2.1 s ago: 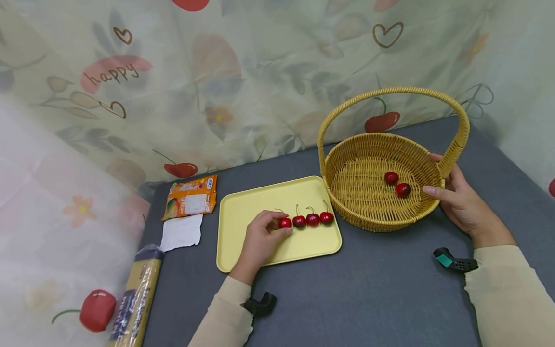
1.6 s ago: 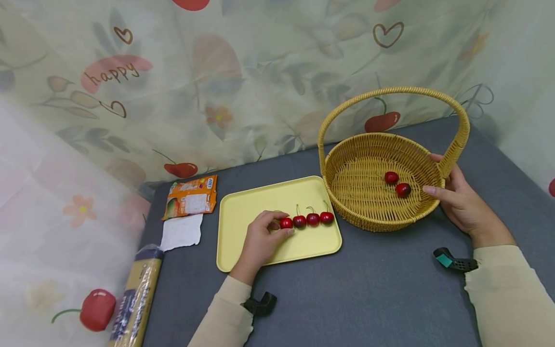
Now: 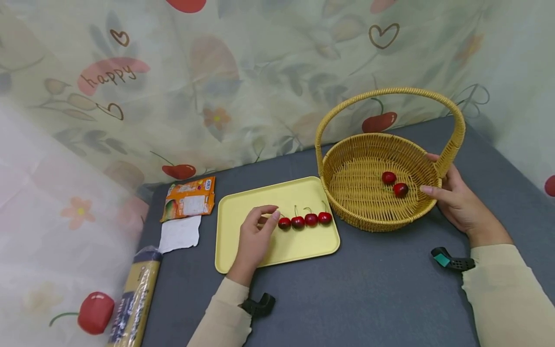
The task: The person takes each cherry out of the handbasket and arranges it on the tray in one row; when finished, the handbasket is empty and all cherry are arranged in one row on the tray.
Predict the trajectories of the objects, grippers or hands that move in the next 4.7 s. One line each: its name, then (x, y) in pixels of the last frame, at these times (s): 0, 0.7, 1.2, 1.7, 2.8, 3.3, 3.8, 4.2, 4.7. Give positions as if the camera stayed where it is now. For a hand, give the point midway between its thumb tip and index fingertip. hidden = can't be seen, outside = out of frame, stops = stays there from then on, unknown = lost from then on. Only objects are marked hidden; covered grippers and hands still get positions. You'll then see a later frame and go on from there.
red cherry: (401, 190) (401, 190) (401, 190) (401, 190) (407, 197) (406, 209) (401, 196) (402, 179) (393, 173)
left hand: (279, 209) (299, 189) (336, 166) (369, 155) (409, 194) (405, 212) (406, 198) (403, 177) (392, 172)

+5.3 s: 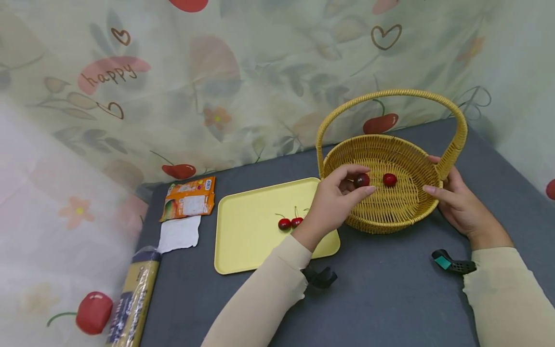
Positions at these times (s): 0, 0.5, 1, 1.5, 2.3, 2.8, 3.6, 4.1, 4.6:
red cherry: (362, 180) (322, 183) (298, 189) (275, 204) (267, 220) (270, 226) stops
left hand: (367, 179) (331, 181) (300, 185) (281, 201) (272, 215) (275, 224) (276, 223) stops

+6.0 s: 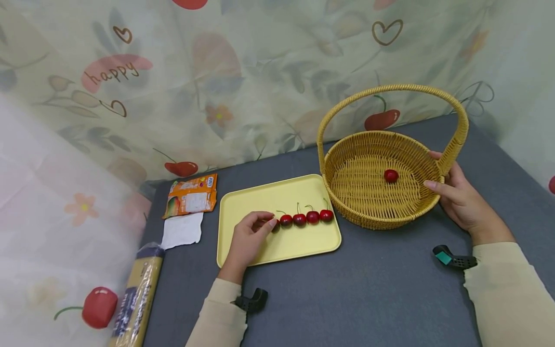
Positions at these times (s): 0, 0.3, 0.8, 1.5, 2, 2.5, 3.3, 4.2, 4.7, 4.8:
red cherry: (391, 175) (391, 175) (391, 175) (391, 175) (391, 175) (391, 175) (391, 186) (383, 170) (377, 160) (373, 160)
left hand: (275, 217) (273, 213) (274, 198) (315, 162) (359, 160) (386, 155) (396, 190) (388, 172) (381, 157) (379, 157)

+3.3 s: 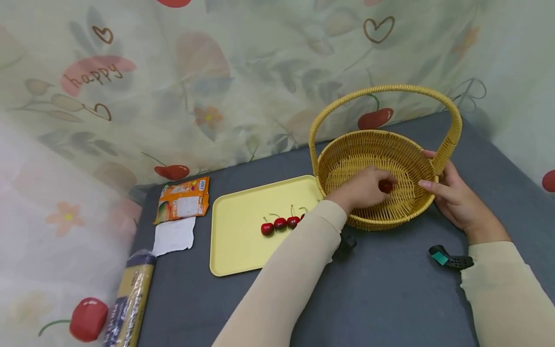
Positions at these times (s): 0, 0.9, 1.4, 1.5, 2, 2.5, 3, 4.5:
red cherry: (386, 186) (378, 170) (372, 160) (368, 160) (337, 172) (307, 180) (278, 195) (254, 231)
left hand: (391, 190) (382, 172) (375, 158) (373, 157) (345, 166) (312, 176) (283, 191) (257, 226)

